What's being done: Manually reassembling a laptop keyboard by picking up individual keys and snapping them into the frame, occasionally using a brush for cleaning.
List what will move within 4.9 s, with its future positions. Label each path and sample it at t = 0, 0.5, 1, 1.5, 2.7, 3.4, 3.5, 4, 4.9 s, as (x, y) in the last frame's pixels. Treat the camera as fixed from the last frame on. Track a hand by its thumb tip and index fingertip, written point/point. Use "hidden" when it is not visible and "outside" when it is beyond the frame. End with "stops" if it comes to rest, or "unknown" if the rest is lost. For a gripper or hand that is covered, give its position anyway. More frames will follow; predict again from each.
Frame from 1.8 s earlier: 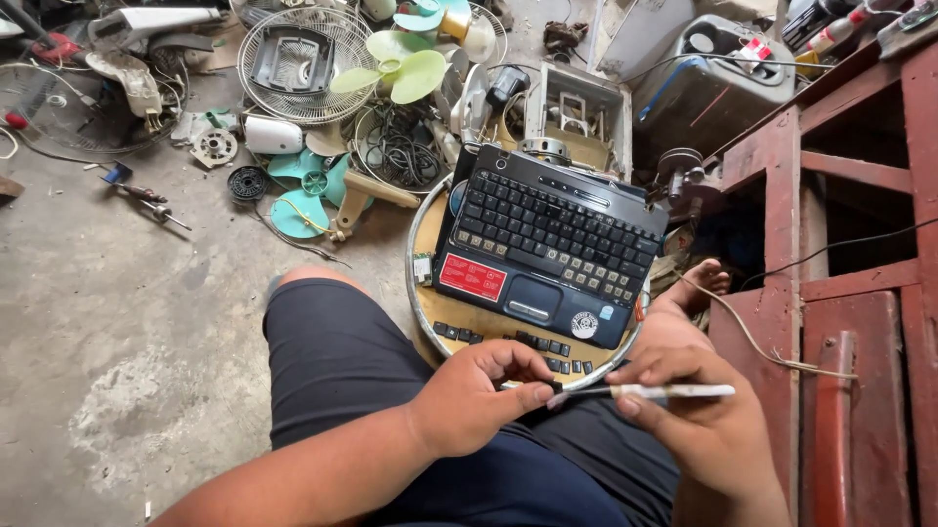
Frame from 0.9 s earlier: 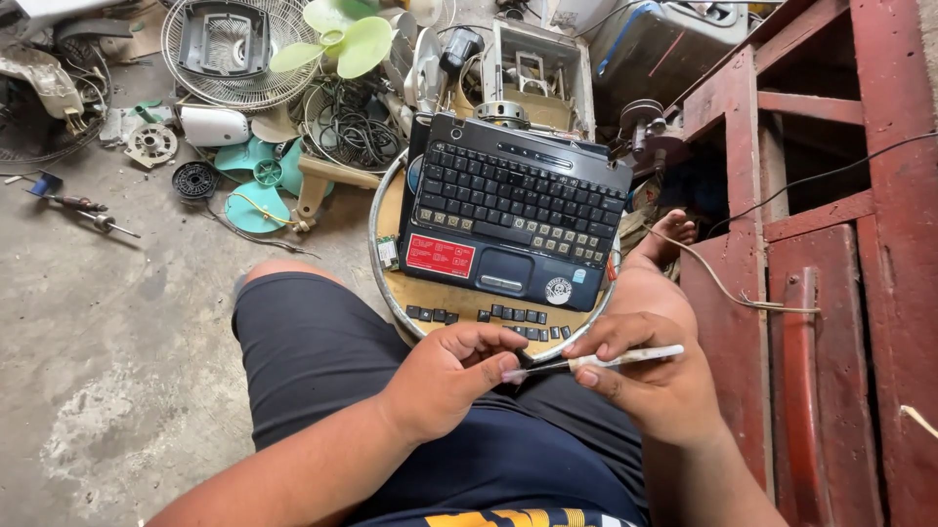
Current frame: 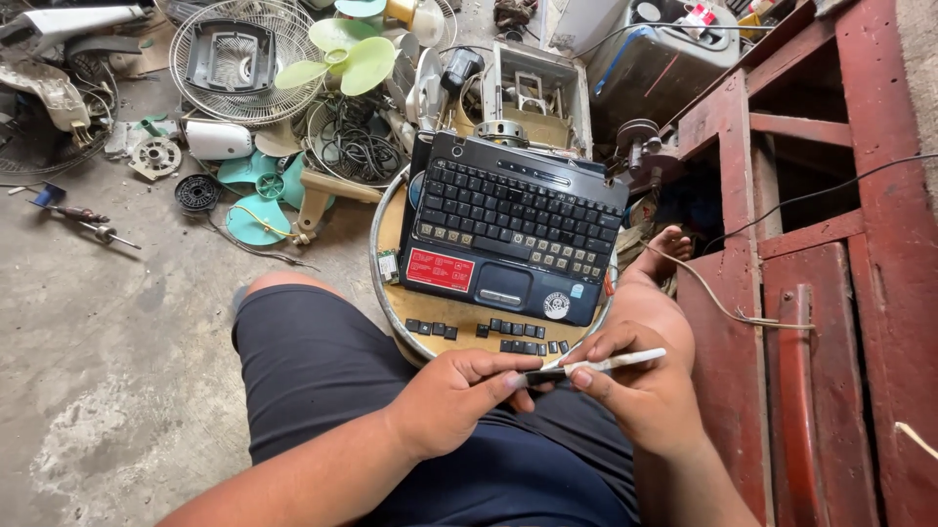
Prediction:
small white-handled brush: (589, 366) (588, 360) (589, 358) (590, 367) (601, 379) (641, 373) (623, 379) (616, 375) (596, 356)
black keycap: hidden hidden hidden (522, 365) (513, 352) (522, 347) (524, 348) (515, 345) (477, 333)
left hand: (515, 384)/(543, 367) (513, 378)/(532, 359) (511, 375)/(526, 356) (510, 377)/(531, 352) (508, 366)/(525, 338) (519, 364)/(537, 335) (519, 365)/(535, 334) (518, 364)/(526, 330) (469, 346)/(480, 319)
right hand: (580, 380)/(598, 362) (583, 369)/(597, 352) (580, 367)/(598, 353) (573, 377)/(596, 364) (582, 393)/(602, 378) (606, 388)/(638, 371) (598, 393)/(624, 379) (585, 390)/(613, 375) (571, 371)/(583, 362)

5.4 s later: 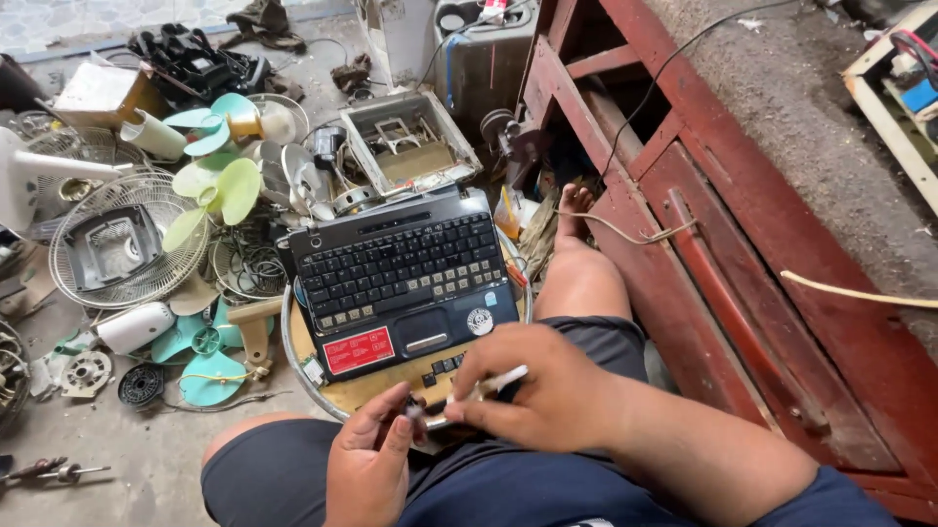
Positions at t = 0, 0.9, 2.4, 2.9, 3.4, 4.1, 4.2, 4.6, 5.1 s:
small white-handled brush: (469, 392) (528, 386) (533, 406) (529, 395) (534, 414) (533, 416) (530, 420) (529, 413) (519, 402)
black keycap: (412, 405) (452, 406) (458, 404) (461, 406) (460, 403) (461, 408) stops
left hand: (408, 423)/(409, 387) (450, 429)/(452, 392) (452, 421)/(460, 389) (456, 423)/(463, 389) (455, 422)/(462, 386) (457, 426)/(466, 392) stops
right hand: (458, 411)/(465, 399) (518, 408)/(523, 392) (531, 432)/(533, 421) (518, 417)/(524, 415) (528, 443)/(532, 437) (535, 445)/(530, 438) (534, 441)/(530, 435) (530, 445)/(529, 437) (520, 431)/(515, 426)

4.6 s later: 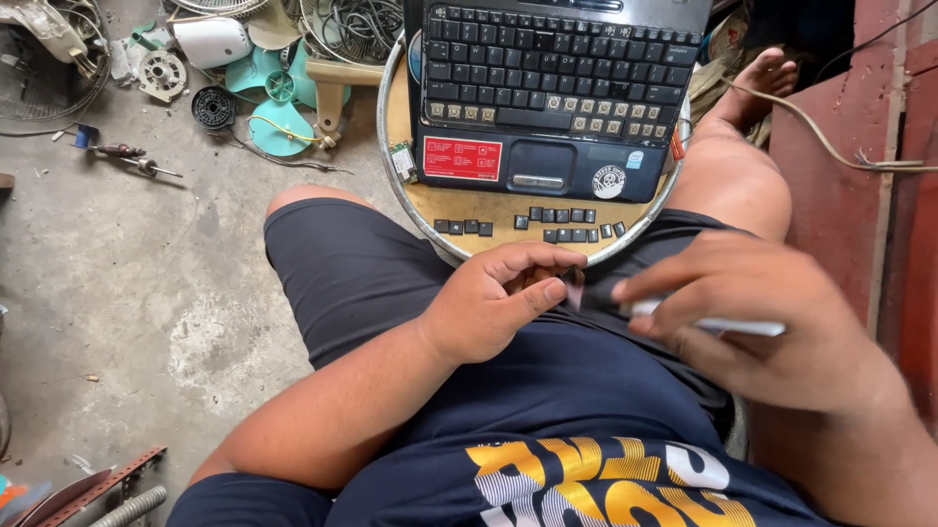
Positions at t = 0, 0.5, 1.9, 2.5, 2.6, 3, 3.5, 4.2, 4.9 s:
small white-handled brush: (671, 312) (670, 295) (671, 283) (661, 283) (648, 295) (699, 271) (688, 278) (680, 283) (659, 302)
black keycap: (569, 277) (561, 274) (532, 272) (535, 270) (540, 269) (558, 262) (561, 267) (556, 264) (565, 266)
left hand: (558, 295)/(578, 265) (552, 291)/(572, 262) (529, 286)/(543, 258) (531, 286)/(545, 254) (529, 285)/(544, 252) (552, 281)/(568, 252) stops
right hand: (654, 345)/(663, 338) (652, 327)/(657, 321) (637, 309)/(667, 310) (626, 307)/(654, 295) (624, 307)/(654, 296) (653, 288)/(679, 274) (646, 295)/(670, 280) (637, 300)/(672, 289) (629, 316)/(652, 304)

